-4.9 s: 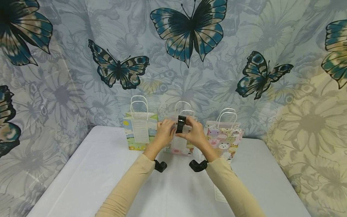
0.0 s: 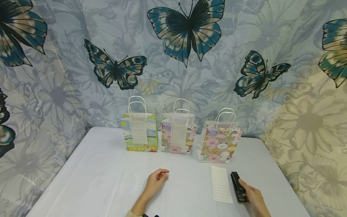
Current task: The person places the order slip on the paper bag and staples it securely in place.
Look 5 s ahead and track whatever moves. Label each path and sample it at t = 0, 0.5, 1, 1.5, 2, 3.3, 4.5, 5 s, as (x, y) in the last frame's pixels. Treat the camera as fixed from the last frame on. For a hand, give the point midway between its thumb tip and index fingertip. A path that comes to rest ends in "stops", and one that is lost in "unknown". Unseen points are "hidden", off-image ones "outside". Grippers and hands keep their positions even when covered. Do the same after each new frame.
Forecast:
left hand: (173, 175) (173, 175) (172, 175) (173, 175) (172, 175) (196, 182) (220, 175) (221, 172)

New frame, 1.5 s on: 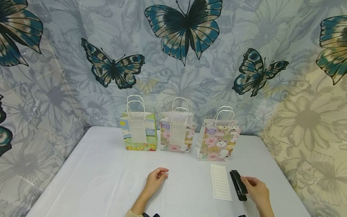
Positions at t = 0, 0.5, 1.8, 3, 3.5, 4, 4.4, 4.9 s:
white order slip: (221, 182) (221, 182) (221, 182) (221, 182) (220, 176) (220, 165) (220, 154) (218, 146)
left hand: (172, 174) (172, 174) (196, 180) (219, 173) (220, 170) (222, 162) (222, 151) (219, 143)
right hand: (250, 179) (244, 178) (234, 185) (242, 168) (244, 153) (244, 138) (241, 129) (236, 127)

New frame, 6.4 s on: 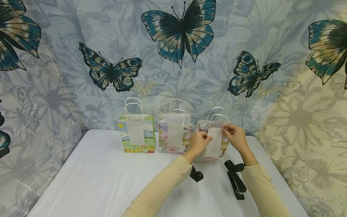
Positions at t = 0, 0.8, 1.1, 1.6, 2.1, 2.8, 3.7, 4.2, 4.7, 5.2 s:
left hand: (216, 138) (212, 133) (211, 128) (216, 126) (216, 128) stops
right hand: (228, 129) (228, 128) (228, 128) (228, 129) (228, 129) (228, 130) (232, 133) (235, 141) (240, 159) (245, 171)

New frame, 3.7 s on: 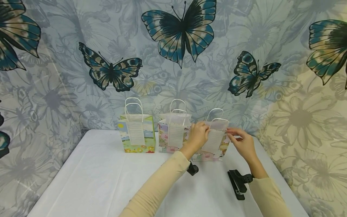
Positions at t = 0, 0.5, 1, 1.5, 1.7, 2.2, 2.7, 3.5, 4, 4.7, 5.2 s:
black stapler: (237, 184) (237, 184) (237, 184) (237, 184) (237, 184) (237, 184) (237, 184) (235, 184) (235, 184) (236, 178) (235, 169)
right hand: (232, 133) (236, 141) (241, 159) (245, 171) (247, 176) (246, 182) (246, 184) (242, 184) (240, 184) (242, 178) (242, 169)

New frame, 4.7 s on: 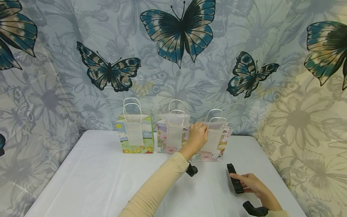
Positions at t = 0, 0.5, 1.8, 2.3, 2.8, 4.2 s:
black stapler: (235, 178) (234, 170) (233, 152) hidden hidden (226, 128)
right hand: (241, 178) (241, 170) (240, 154) unknown

